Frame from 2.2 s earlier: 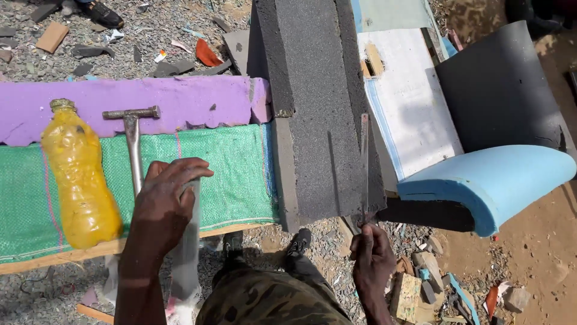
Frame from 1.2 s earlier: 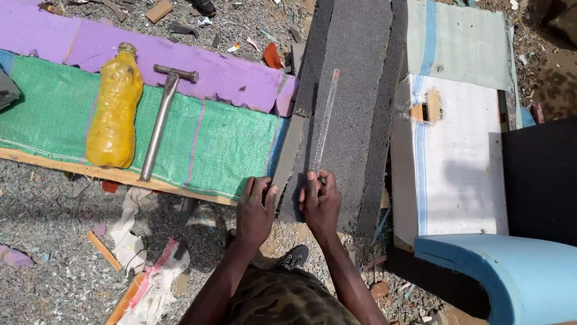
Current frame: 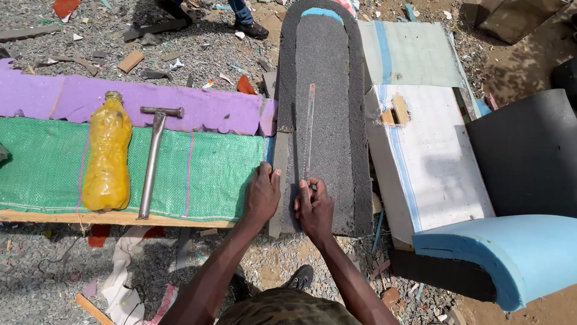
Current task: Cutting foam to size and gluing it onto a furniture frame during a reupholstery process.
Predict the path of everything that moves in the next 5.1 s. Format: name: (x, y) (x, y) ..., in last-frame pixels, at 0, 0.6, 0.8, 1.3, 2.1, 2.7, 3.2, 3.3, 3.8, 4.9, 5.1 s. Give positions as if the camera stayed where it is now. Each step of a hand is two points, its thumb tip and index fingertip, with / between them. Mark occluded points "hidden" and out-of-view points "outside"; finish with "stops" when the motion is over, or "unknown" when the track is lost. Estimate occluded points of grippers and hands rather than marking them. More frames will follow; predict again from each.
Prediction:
long thin hacksaw blade: (309, 134) (309, 136) (309, 137) (311, 138) (314, 134) (311, 135) (312, 138) (324, 130) (296, 145) (300, 237) (309, 239)
left hand: (276, 171)/(271, 176) (273, 159)/(271, 169) (258, 152)/(260, 166) (254, 176)/(259, 186) (268, 190)/(266, 199) (271, 199)/(268, 209) (265, 200)/(263, 213) (267, 209)/(265, 220) (263, 218)/(262, 227) (272, 240)/(271, 239) (271, 243)/(269, 241)
right hand: (302, 183)/(301, 189) (302, 185)/(300, 191) (303, 185)/(301, 191) (305, 186)/(302, 193) (305, 187)/(302, 188) (302, 185)/(300, 188) (310, 183)/(306, 187) (313, 184)/(308, 188) (304, 204)/(302, 205) (322, 243)/(324, 240) (345, 243)/(346, 240)

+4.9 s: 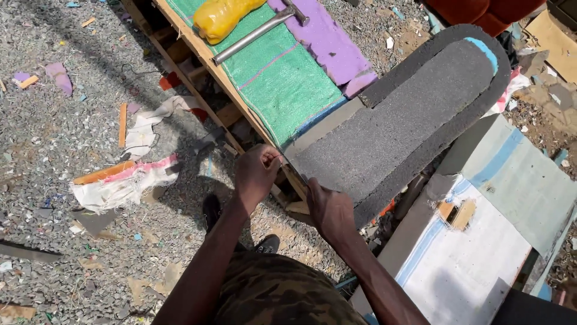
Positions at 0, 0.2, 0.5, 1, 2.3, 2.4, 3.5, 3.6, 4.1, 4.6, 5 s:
long thin hacksaw blade: (297, 175) (302, 185) (295, 176) (300, 182) (310, 178) (363, 138) (379, 106) (378, 105) (386, 97) (377, 107) (364, 123)
left hand: (277, 157)/(276, 156) (274, 157)/(274, 156) (272, 159)/(272, 157) (270, 163)/(270, 161) (238, 155)/(236, 146) (263, 138)/(263, 137) (352, 99)/(352, 96) (369, 95)/(370, 94) (367, 99)/(366, 102) (372, 94)/(361, 103) (380, 98)/(371, 102)
right hand: (308, 196)/(311, 196) (323, 214)/(327, 214) (312, 205)/(316, 205) (320, 218)/(323, 213) (337, 232)/(337, 234) (366, 197)/(363, 202) (365, 149)/(352, 156) (365, 145)/(351, 155) (368, 136)/(354, 147) (358, 153)/(342, 161) (347, 159)/(334, 171)

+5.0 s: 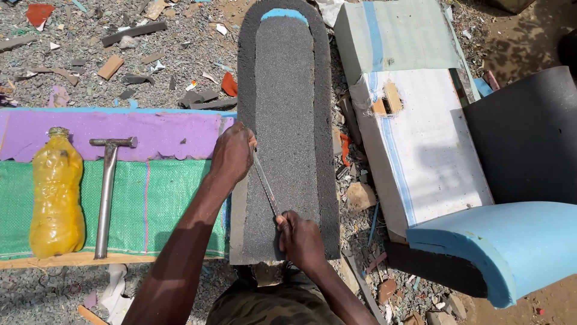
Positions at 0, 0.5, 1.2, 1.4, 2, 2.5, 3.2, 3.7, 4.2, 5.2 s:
long thin hacksaw blade: (262, 179) (330, 121) (259, 93) (250, 88) (250, 69) (257, 109) (261, 195) (251, 210) (275, 211) (384, 109)
left hand: (253, 142)/(250, 151) (205, 168)/(195, 147) (225, 163)/(230, 151) (227, 163)/(232, 152) (228, 162)/(233, 151) (221, 174)/(220, 160) (220, 229)/(225, 215) (220, 233)/(223, 224) (221, 235)/(226, 228) (224, 233)/(229, 225)
right hand: (279, 220)/(281, 236) (306, 197)/(300, 210) (273, 135)/(267, 144) (264, 130)/(262, 143) (270, 106)/(267, 117) (281, 147)/(281, 162) (279, 256)/(279, 266) (275, 261)/(271, 267) (296, 264)/(293, 275) (371, 166)/(369, 179)

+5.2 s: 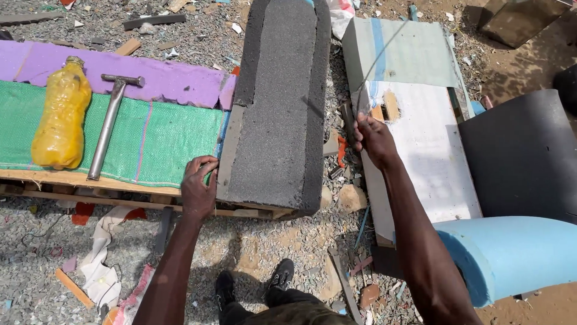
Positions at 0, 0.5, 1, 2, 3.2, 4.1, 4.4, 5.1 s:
long thin hacksaw blade: (371, 65) (348, 70) (332, 78) (369, 56) (423, 28) (408, 37) (412, 30) (325, 88)
left hand: (213, 170)/(218, 164) (214, 175)/(219, 168) (213, 172)/(218, 164) (339, 50)/(324, 19) outside (342, 31)/(318, 10) (341, 82)/(322, 60) (303, 154)/(289, 136)
right hand: (357, 121)/(354, 134) (353, 132)/(348, 145) (354, 120)/(350, 132) (382, 92)/(374, 103) (414, 59)/(408, 71) (405, 71)/(403, 83) (402, 75)/(400, 87) (341, 128)/(338, 141)

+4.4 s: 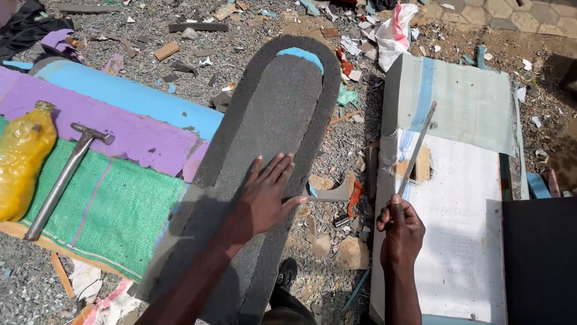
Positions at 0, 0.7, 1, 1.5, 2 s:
long thin hacksaw blade: (417, 150) (286, 199) (243, 320) (284, 204) (289, 190)
left hand: (303, 201)/(290, 165) (235, 279)/(227, 248) (186, 277)/(198, 252) (196, 275)/(208, 255) (216, 276)/(216, 252)
right hand: (392, 202)/(386, 216) (295, 252)/(289, 264) outside (311, 280)/(303, 291) (319, 245)/(318, 265)

